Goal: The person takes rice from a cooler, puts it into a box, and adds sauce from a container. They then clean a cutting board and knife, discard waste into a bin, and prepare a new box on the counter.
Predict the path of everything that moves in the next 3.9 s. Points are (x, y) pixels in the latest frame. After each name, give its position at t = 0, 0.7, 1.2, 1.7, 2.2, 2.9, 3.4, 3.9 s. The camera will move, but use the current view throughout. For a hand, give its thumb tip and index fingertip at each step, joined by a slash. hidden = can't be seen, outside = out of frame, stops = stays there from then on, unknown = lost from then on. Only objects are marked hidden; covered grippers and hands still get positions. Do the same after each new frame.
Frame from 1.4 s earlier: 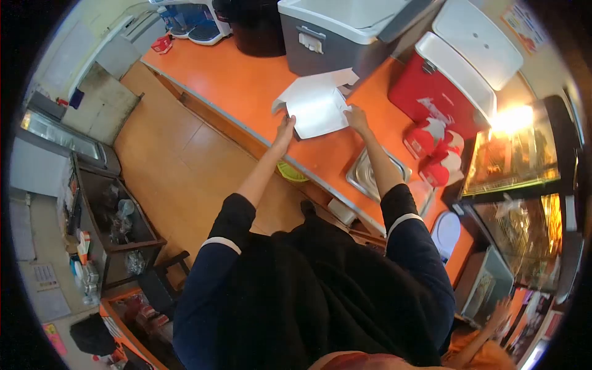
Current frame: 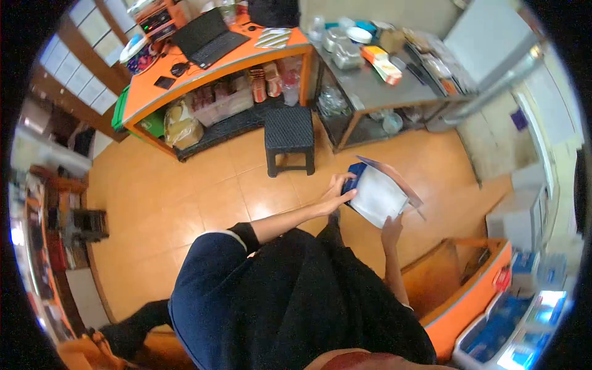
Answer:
white paper takeout box: (380, 192) (259, 173) (253, 307) (192, 329) (197, 346) hidden hidden hidden
left hand: (355, 193)/(353, 177) (268, 201)/(251, 207) (279, 325)/(283, 318) (278, 335)/(279, 330) (273, 331)/(277, 328) (276, 331)/(278, 327) (277, 354)/(280, 351) (290, 339)/(291, 333)
right hand: (389, 217)/(399, 210) (278, 158)/(275, 157) (252, 286)/(251, 282) (179, 320)/(175, 317) (192, 355)/(193, 357) (204, 358)/(203, 355) outside outside

